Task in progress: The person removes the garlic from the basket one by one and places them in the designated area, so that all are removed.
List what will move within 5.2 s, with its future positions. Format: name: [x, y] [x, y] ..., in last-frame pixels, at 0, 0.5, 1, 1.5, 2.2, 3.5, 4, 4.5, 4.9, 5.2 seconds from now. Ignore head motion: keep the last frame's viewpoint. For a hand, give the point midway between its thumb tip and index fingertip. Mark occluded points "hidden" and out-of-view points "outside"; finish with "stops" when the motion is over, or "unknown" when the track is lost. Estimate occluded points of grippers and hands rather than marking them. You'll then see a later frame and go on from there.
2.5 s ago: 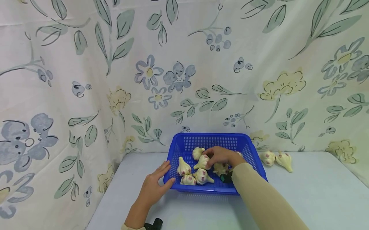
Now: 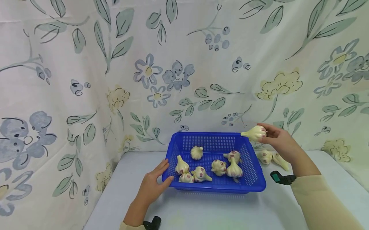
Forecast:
white garlic bulb with purple marks: [256, 134] [282, 147] [303, 158] [300, 159] [298, 158] [299, 159] [297, 158] [296, 158] [295, 157] hidden

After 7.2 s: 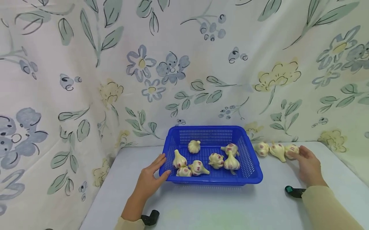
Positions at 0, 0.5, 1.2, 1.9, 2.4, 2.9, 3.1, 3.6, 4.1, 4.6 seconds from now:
right hand: [297, 148] [295, 132] [231, 119] [181, 149] [175, 162] [180, 163] [181, 164] [184, 163] stops

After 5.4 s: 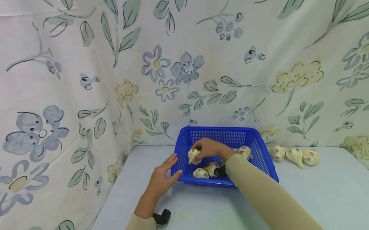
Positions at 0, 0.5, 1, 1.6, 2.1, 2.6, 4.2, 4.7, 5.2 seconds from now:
white garlic bulb with purple marks: [194, 156] [199, 148] [222, 134] [278, 131] [324, 138] [339, 152] hidden [332, 159] [330, 159]
right hand: [192, 158] [196, 149] [219, 135] [275, 130] [327, 136] [342, 151] unknown

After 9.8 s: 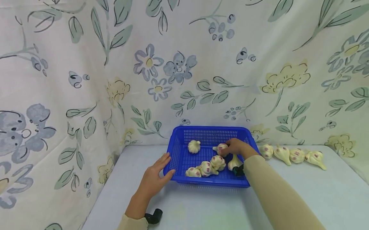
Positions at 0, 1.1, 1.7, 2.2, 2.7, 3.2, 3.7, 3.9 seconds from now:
white garlic bulb with purple marks: [222, 149] [216, 132] [274, 130] [280, 151] [272, 164] stops
right hand: [223, 151] [216, 132] [275, 129] [284, 150] [277, 162] stops

